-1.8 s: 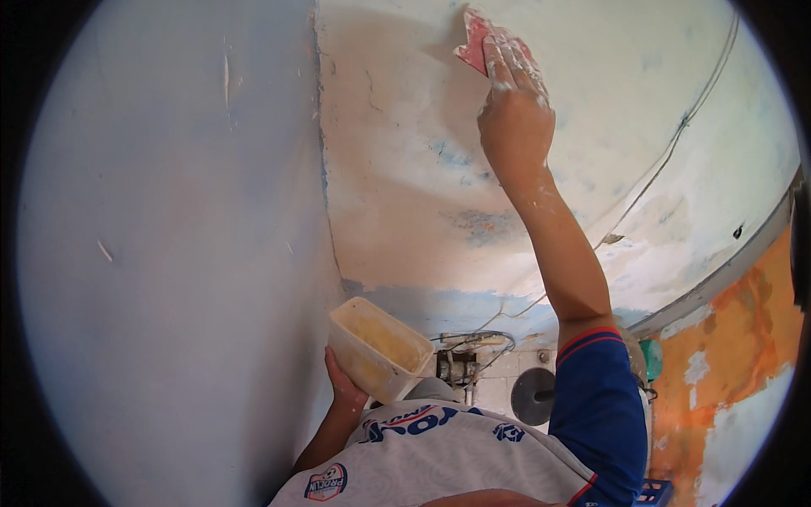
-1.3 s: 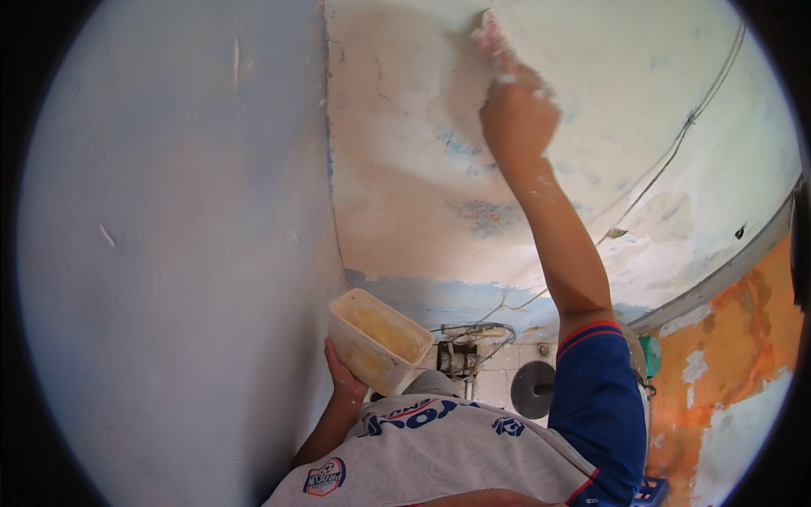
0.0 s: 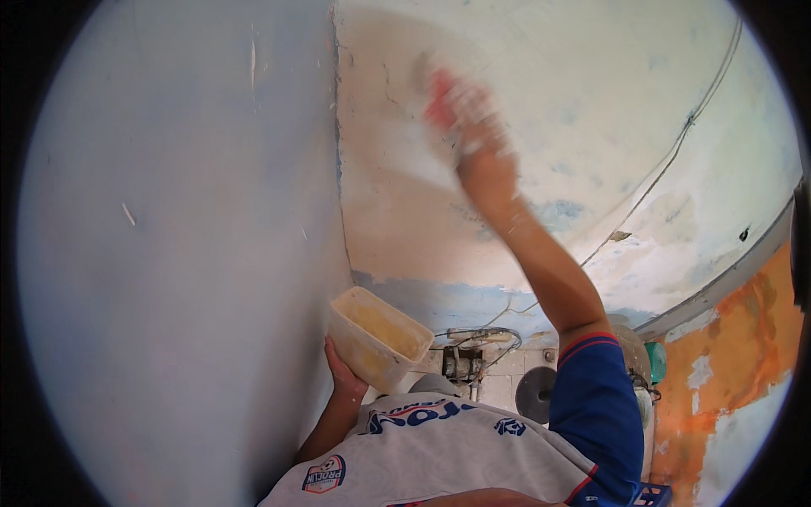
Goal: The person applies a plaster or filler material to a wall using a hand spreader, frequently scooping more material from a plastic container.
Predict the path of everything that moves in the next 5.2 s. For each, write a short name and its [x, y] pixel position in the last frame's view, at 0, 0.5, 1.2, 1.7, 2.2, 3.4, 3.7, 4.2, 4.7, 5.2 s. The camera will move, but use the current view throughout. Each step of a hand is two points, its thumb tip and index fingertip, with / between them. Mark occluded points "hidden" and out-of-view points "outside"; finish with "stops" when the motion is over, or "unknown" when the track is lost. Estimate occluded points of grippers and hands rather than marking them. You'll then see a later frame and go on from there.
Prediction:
red plastic hand spreader: [451, 100] [493, 62] [429, 132] [440, 132] [465, 115] [413, 207] [452, 154] [441, 161] [484, 262] [488, 290]
rectangular plastic plaster container: [379, 338] [381, 340] [384, 341] [379, 344] [373, 340] [373, 339] [373, 338] [373, 337] [384, 320] [398, 296]
right hand: [458, 141]/[449, 101] [482, 131]/[480, 94] [442, 155]/[434, 128] [449, 156]/[447, 127] [461, 153]/[451, 124] [422, 224]/[408, 201] [451, 188]/[445, 160] [443, 195]/[431, 168] [504, 273]/[512, 239] [502, 293]/[495, 269]

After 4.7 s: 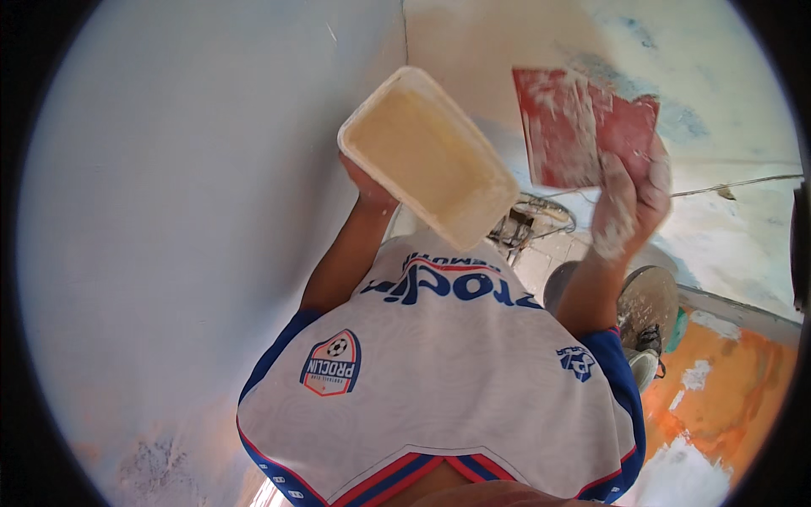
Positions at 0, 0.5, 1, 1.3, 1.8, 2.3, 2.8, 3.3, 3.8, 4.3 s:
red plastic hand spreader: [583, 127] [579, 170] [595, 127] [585, 110] [590, 134] [570, 159] [546, 151] [529, 145] [560, 126] [623, 22]
rectangular plastic plaster container: [428, 157] [451, 132] [501, 91] [520, 88] [528, 103] [490, 113] [458, 123] [460, 148] [451, 155] [453, 156]
left hand: [339, 139]/[386, 103] [342, 105]/[402, 59] [373, 87]/outside [393, 106]/outside [414, 117]/outside [388, 113]/[405, 39] [383, 115]/[411, 82] [405, 116]/[416, 102] [377, 135]/[415, 123] [378, 131]/[424, 120]
right hand: [604, 155]/[630, 115] [596, 183]/[599, 145] [608, 147]/[612, 122] [601, 127]/[604, 101] [611, 142]/[605, 106] [596, 159]/[586, 126] [589, 150]/[577, 118] [563, 143]/[545, 121] [587, 141]/[576, 98] [637, 62]/[634, 31]

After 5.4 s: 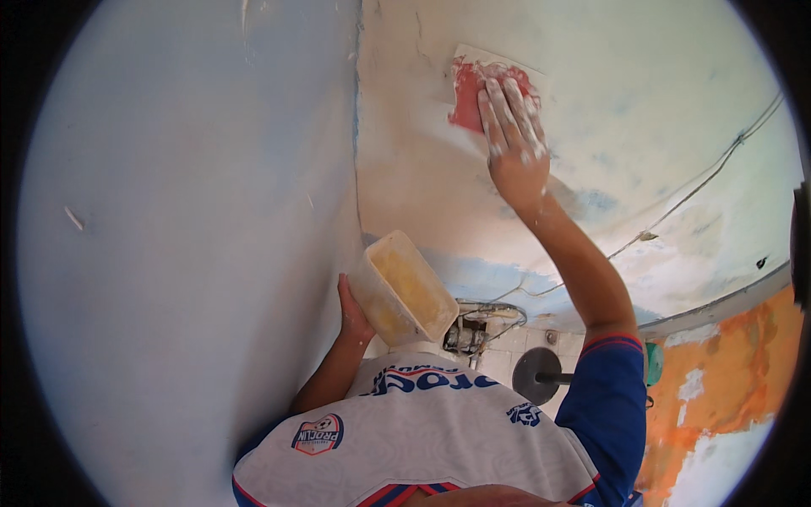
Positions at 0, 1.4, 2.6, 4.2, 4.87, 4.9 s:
red plastic hand spreader: [492, 93] [477, 101] [489, 108] [502, 122] [477, 133] [475, 140]
rectangular plastic plaster container: [403, 289] [411, 300] stops
left hand: [341, 274]/[379, 261] [351, 278]/[391, 272] stops
right hand: [492, 140]/[480, 107] [483, 126]/[471, 95] [508, 134]/[494, 97] [514, 138]/[494, 107] [497, 142]/[477, 112] [493, 144]/[472, 113]

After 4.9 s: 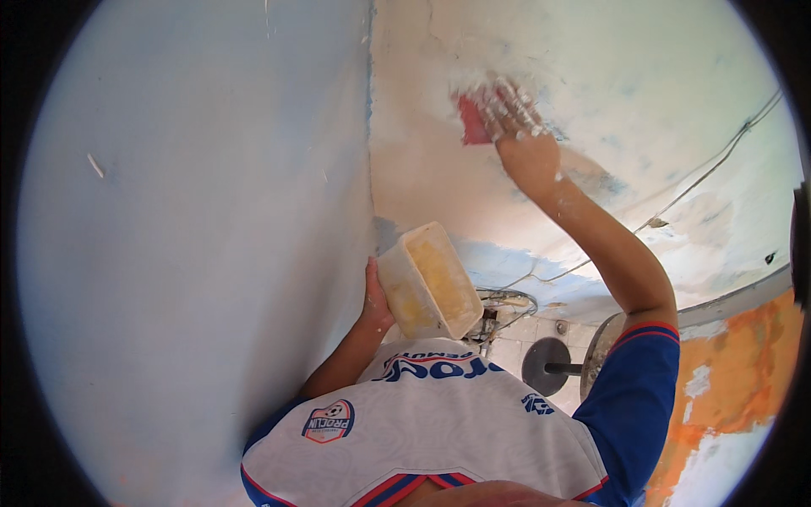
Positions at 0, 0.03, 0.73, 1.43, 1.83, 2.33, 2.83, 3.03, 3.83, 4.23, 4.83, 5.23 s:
red plastic hand spreader: [489, 112] [487, 118] [483, 103] [496, 51] [466, 122] [460, 141] [472, 160] [489, 87] [457, 184] [480, 135] [547, 5] [598, 14]
rectangular plastic plaster container: [430, 281] [428, 282] [429, 278] [423, 280] [420, 278] [410, 272] [415, 273] [411, 274] [417, 286] [420, 294] [422, 274] [426, 271]
left hand: [369, 258]/[410, 252] [369, 259]/[409, 253] [366, 260]/[405, 252] [362, 263]/[401, 250] [359, 265]/[396, 251] [350, 265]/[383, 246] [353, 269]/[385, 251] [351, 275]/[382, 255] [354, 291]/[382, 269] [358, 300]/[384, 278] [358, 276]/[389, 255] [362, 266]/[395, 246]
right hand: [508, 120]/[489, 91] [504, 122]/[484, 92] [501, 121]/[484, 89] [508, 97]/[495, 64] [497, 129]/[482, 106] [495, 147]/[473, 136] [491, 172]/[473, 163] [505, 130]/[487, 103] [475, 197]/[456, 180] [504, 156]/[479, 136] [570, 54]/[553, 28] [609, 62]/[600, 29]

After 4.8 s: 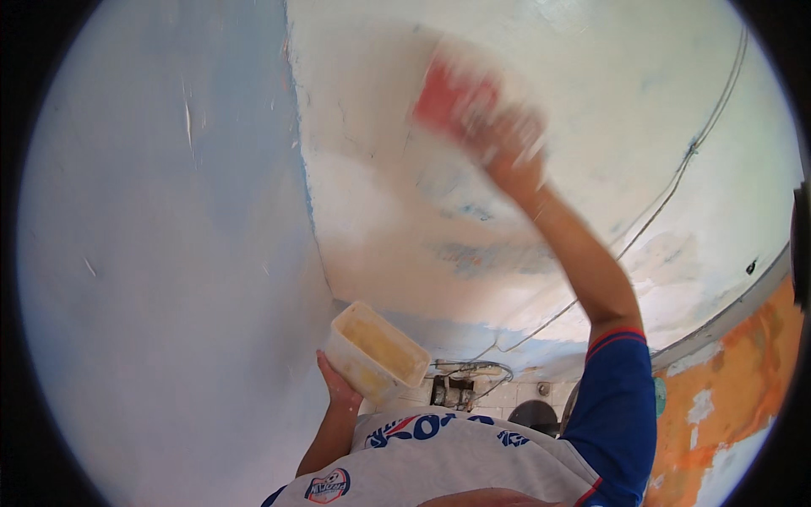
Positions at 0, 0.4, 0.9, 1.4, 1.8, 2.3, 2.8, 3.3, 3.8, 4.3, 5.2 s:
red plastic hand spreader: [456, 94] [501, 93] [398, 268] [400, 243] [417, 176] [420, 199] [377, 182] [386, 292] [427, 328] [570, 339] [583, 411]
rectangular plastic plaster container: [376, 352] [379, 350] [371, 345] [363, 352] [361, 354] [360, 356] [359, 361] [355, 351] [371, 343] [444, 367] [488, 399]
right hand: [484, 138]/[460, 117] [518, 139]/[500, 110] [423, 279]/[403, 265] [430, 252]/[400, 238] [442, 203]/[418, 181] [433, 236]/[416, 211] [390, 222]/[369, 197] [406, 300]/[405, 287] [445, 337]/[455, 338] [582, 348]/[584, 338] [594, 412]/[589, 397]

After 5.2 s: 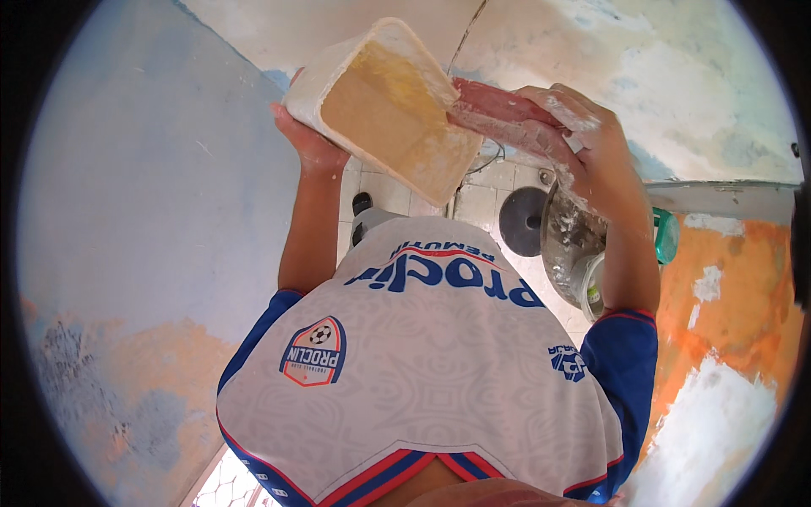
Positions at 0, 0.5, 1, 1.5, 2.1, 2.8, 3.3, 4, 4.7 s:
red plastic hand spreader: [509, 120] [471, 124] [456, 115] [456, 117] [467, 126] [434, 72] outside hidden hidden
rectangular plastic plaster container: [387, 112] [384, 130] [362, 124] [361, 107] [378, 95] [361, 107] [281, 96] [253, 104] [250, 106]
left hand: [265, 106]/[317, 65] [268, 137]/[312, 82] [237, 165]/[257, 58] [223, 138]/[252, 24] [272, 94]/[309, 51] [293, 93]/[325, 73] [231, 108]/[256, 78] [214, 126]/[238, 93] [210, 128]/[232, 95]
right hand: [535, 130]/[518, 96] [503, 138]/[493, 105] [486, 131]/[475, 90] [482, 129]/[474, 88] [501, 127]/[496, 87] [465, 76]/[455, 53] outside unknown

